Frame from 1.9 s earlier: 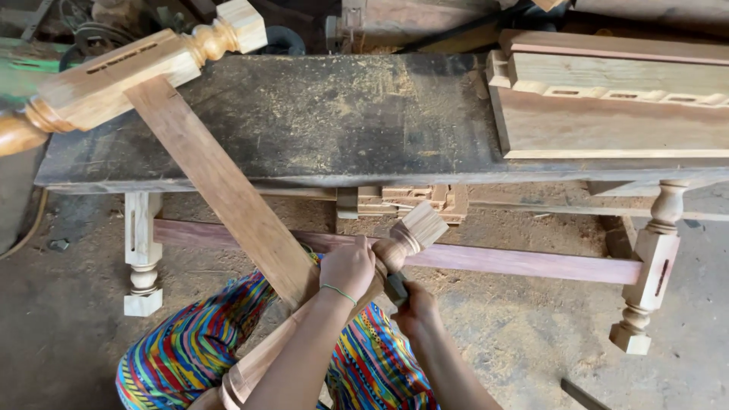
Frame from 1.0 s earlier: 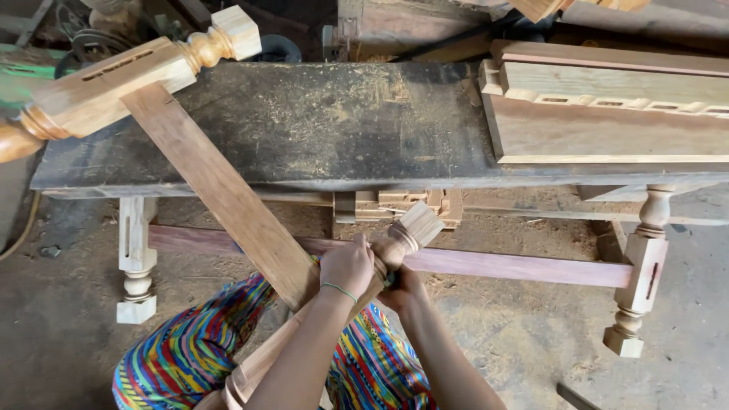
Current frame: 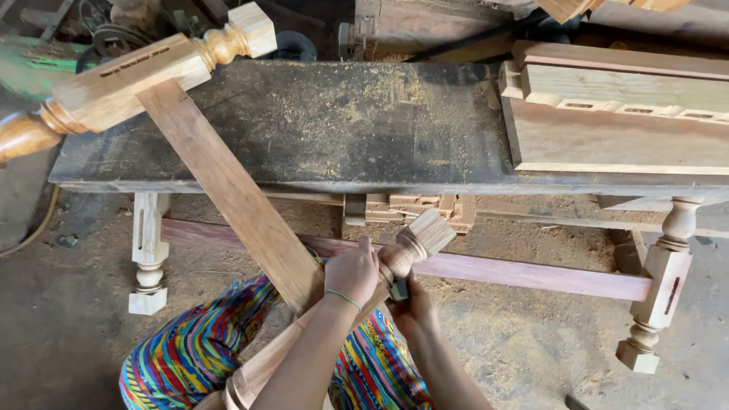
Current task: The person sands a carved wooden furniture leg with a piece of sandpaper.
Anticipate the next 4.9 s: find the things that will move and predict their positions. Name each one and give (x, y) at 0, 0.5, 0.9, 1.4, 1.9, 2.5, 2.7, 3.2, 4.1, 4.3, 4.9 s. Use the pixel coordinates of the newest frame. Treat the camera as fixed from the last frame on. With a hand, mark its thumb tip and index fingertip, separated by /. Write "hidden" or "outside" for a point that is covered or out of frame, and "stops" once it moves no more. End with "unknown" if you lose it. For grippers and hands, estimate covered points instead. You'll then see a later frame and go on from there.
dark folded sandpaper: (399, 288) (407, 277) (376, 271) (381, 243) (378, 255) (362, 241) (362, 240) (376, 248) (374, 242) (371, 242) (405, 305)
left hand: (374, 252)/(364, 249) (371, 252)/(362, 249) (365, 252)/(361, 249) (367, 253)/(356, 231) (350, 241)/(323, 216) (358, 238)/(331, 213) (359, 238)/(333, 212) (360, 249)/(356, 235) (364, 240)/(342, 216) (361, 237)/(346, 218) (394, 256)/(382, 252)
right hand: (413, 277)/(400, 269) (410, 283)/(396, 276) (379, 285)/(379, 260) (397, 258)/(387, 241) (393, 264)/(382, 251) (372, 258)/(366, 235) (367, 249)/(364, 230) (386, 265)/(383, 244) (380, 253)/(377, 239) (378, 251)/(374, 240) (412, 316)/(403, 299)

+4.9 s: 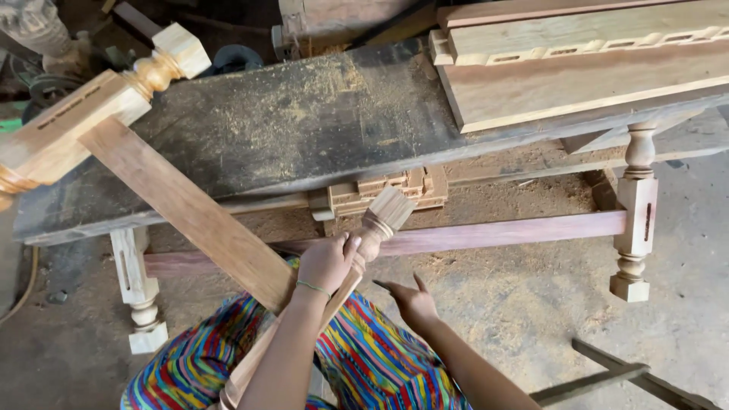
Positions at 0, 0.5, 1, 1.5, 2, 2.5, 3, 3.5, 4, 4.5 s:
dark folded sandpaper: (385, 286) (372, 263) (373, 264) (376, 258) (370, 265) (375, 267) (374, 268) (390, 259) (361, 241) (364, 222)
left hand: (356, 239)/(347, 238) (355, 237)/(345, 237) (355, 237)/(345, 235) (356, 239)/(347, 236) (353, 238)/(344, 235) (359, 244)/(344, 231) (359, 247)/(345, 233) (365, 244)/(350, 234) (343, 260)/(333, 246) (352, 288)/(321, 237)
right hand: (394, 294)/(382, 281) (366, 272)/(366, 252) (378, 277)/(378, 246) (371, 273)/(369, 250) (379, 246)/(364, 246) (386, 253)/(373, 248) (386, 252)/(377, 245) (404, 254)/(398, 250) (367, 249)/(361, 229) (368, 237)/(360, 224)

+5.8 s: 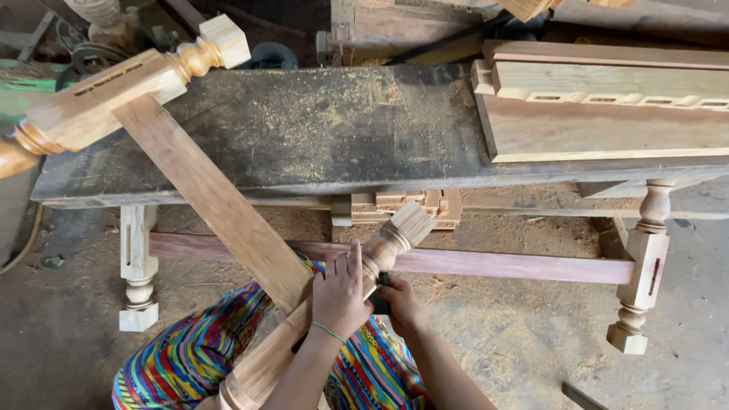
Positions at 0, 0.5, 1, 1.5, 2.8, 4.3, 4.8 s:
wooden frame of two carved legs joined by a tan rail: (214, 203) (212, 205) (212, 197) (214, 200) (214, 200) (249, 218) (260, 204)
dark folded sandpaper: (380, 295) (416, 249) (397, 272) (395, 275) (425, 263) (422, 258) (426, 253)
left hand: (366, 302)/(351, 240) (368, 301)/(348, 239) (367, 298)/(351, 237) (367, 301)/(352, 237) (369, 295)/(354, 242) (388, 307)/(367, 239) (394, 296)/(373, 235)
right hand: (376, 286)/(368, 277) (419, 242)/(418, 237) (385, 269)/(397, 267) (418, 266)/(400, 262) (441, 256)/(434, 252) (407, 259)/(420, 260) (415, 250)/(422, 249)

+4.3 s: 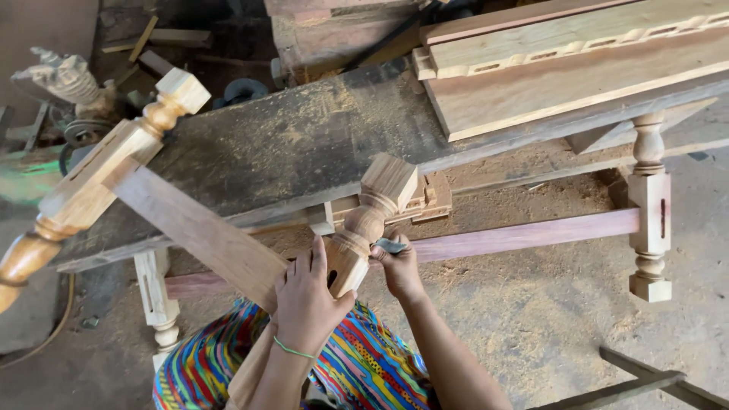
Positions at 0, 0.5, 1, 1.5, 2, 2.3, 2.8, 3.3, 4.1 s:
wooden frame of two carved legs joined by a tan rail: (199, 235) (210, 221) (205, 215) (202, 213) (202, 212) (197, 217) (189, 217) (189, 216) (200, 212)
dark folded sandpaper: (391, 245) (395, 240) (392, 241) (384, 231) (366, 221) (340, 209) (332, 204) (341, 202) (396, 238)
left hand: (352, 294)/(317, 234) (359, 284)/(325, 231) (353, 288)/(319, 233) (353, 279)/(321, 227) stops
right hand: (375, 249)/(390, 247) (383, 239)/(392, 236) (380, 241)/(390, 234) (369, 229)/(389, 227) (358, 225)/(361, 207) (344, 212)/(347, 204) (345, 204)/(347, 204) (343, 209)/(347, 201) (389, 237)/(394, 231)

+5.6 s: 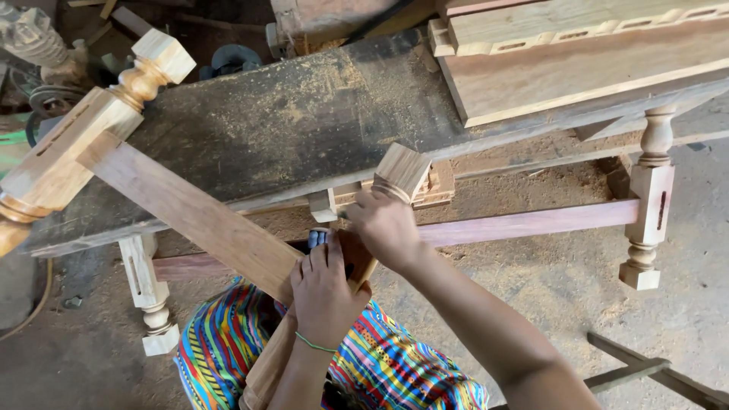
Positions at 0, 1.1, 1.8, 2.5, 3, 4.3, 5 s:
wooden frame of two carved legs joined by a tan rail: (191, 216) (193, 221) (206, 220) (202, 217) (202, 216) (196, 221) (203, 214)
dark folded sandpaper: (345, 213) (424, 263) (390, 250) (385, 254) (395, 257) (389, 228) (393, 227)
right hand: (358, 222)/(360, 220) (422, 248)/(421, 246) (385, 235)/(384, 243) (376, 239)/(381, 250) (393, 239)/(393, 249) (390, 207)/(387, 208) (384, 217)/(371, 208)

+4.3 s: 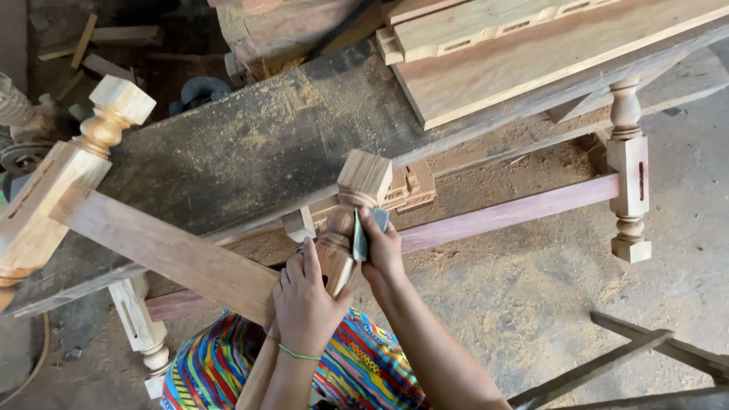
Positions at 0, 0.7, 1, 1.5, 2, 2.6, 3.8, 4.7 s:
dark folded sandpaper: (368, 232) (374, 231) (372, 238) (370, 248) (369, 262) (370, 263) (331, 229) (371, 252)
right hand: (366, 212)/(364, 213) (363, 222)/(350, 215) (372, 230)/(366, 226) (369, 255)/(361, 243) (367, 274)/(355, 257) (383, 242)/(360, 238) (382, 221)/(331, 214) (363, 235)/(348, 227)

